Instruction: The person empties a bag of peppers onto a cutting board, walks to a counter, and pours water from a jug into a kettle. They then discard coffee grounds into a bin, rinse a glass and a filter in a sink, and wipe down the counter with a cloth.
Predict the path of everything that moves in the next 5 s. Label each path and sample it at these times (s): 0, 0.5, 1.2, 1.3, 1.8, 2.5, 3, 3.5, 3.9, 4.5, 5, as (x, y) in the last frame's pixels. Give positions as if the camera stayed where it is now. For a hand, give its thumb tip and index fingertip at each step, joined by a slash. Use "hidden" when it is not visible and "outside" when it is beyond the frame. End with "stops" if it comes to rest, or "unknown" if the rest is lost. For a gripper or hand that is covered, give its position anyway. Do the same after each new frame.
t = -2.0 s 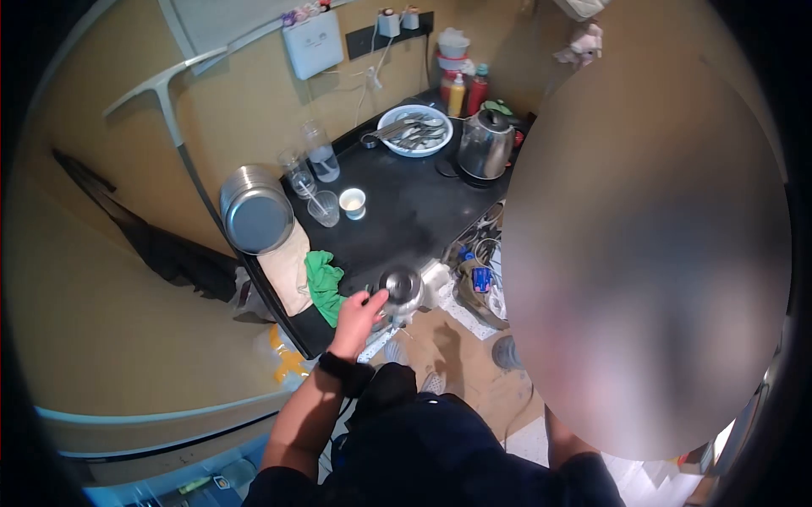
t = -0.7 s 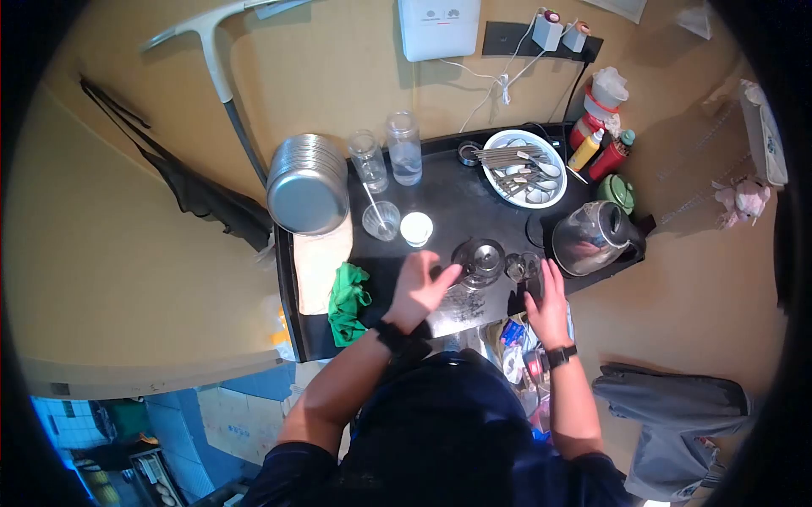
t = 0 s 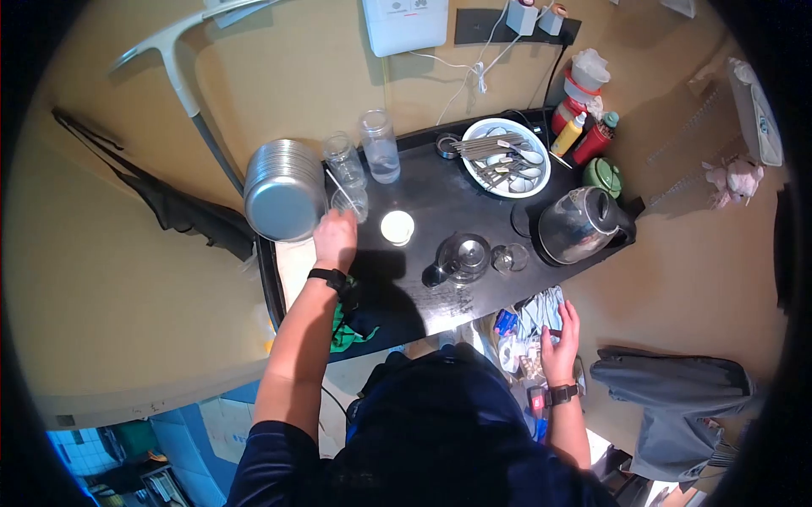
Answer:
white paper cup: (397, 228) (401, 228) (452, 313) (456, 310) (521, 324) (555, 346) (562, 353) (558, 349) (555, 345) (525, 269) (423, 186)
green cloth: (346, 330) (346, 330) (346, 330) (346, 330) (345, 283) (412, 183) (432, 180) (434, 196) (409, 221) (381, 276) (344, 302)
left hand: (356, 219)/(348, 223) (406, 242)/(395, 207) (454, 338)/(445, 277) (444, 338)/(430, 278) (357, 295)/(352, 272) (427, 186)/(415, 169) (447, 186)/(445, 171) (440, 211)/(469, 210) (410, 244)/(435, 245) (393, 318)/(412, 313) (347, 349)/(361, 343)
right hand: (548, 329)/(561, 303) (546, 332)/(561, 306) (439, 334)/(446, 281) (445, 331)/(451, 285) (503, 341)/(530, 297) (536, 360)/(569, 328) (544, 362)/(578, 335) unknown

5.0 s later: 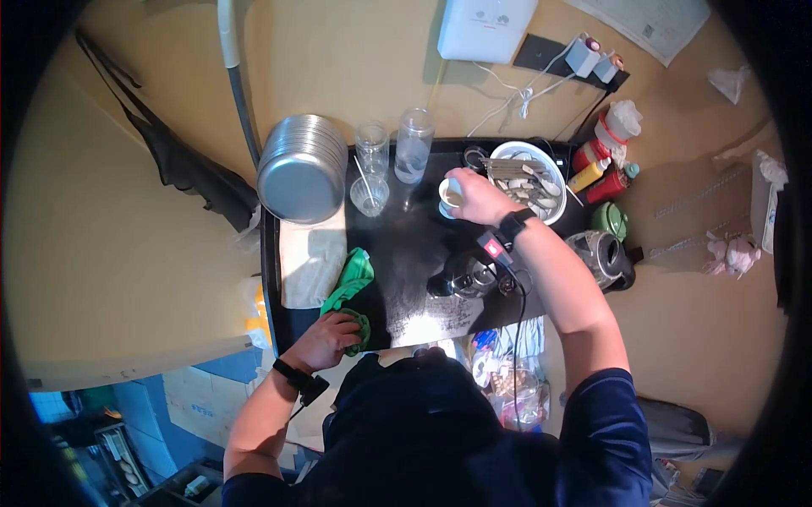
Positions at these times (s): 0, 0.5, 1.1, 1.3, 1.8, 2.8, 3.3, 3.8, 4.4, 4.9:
glass teapot with lid: (468, 275) (468, 275) (468, 275) (472, 274) (413, 214) (420, 203) (407, 214) (421, 207) stops
small glass filter cup: (510, 281) (510, 281) (510, 281) (516, 281) (474, 219) (469, 202) stops
white paper cup: (452, 196) (441, 167) stops
green cloth: (349, 298) (348, 295) (367, 334) (367, 334) (367, 334) (367, 334) (367, 334) (358, 294) (449, 273) (518, 238)
left hand: (344, 345)/(359, 341) (344, 346)/(358, 339) (410, 310)/(405, 298) (463, 289)/(455, 269) (410, 231)/(393, 231) (418, 219)/(403, 212) (410, 227)/(397, 209) (371, 347)/(379, 321) (474, 297)/(452, 254) (521, 255)/(523, 220)
right hand: (450, 212)/(449, 176) (443, 179)/(444, 153) (527, 299)/(537, 268) (521, 309)/(543, 274) (474, 233)/(489, 202) (440, 208)/(449, 184) (440, 234)/(428, 193) (533, 354)/(534, 332) (556, 410)/(565, 396) (533, 437)/(540, 426)

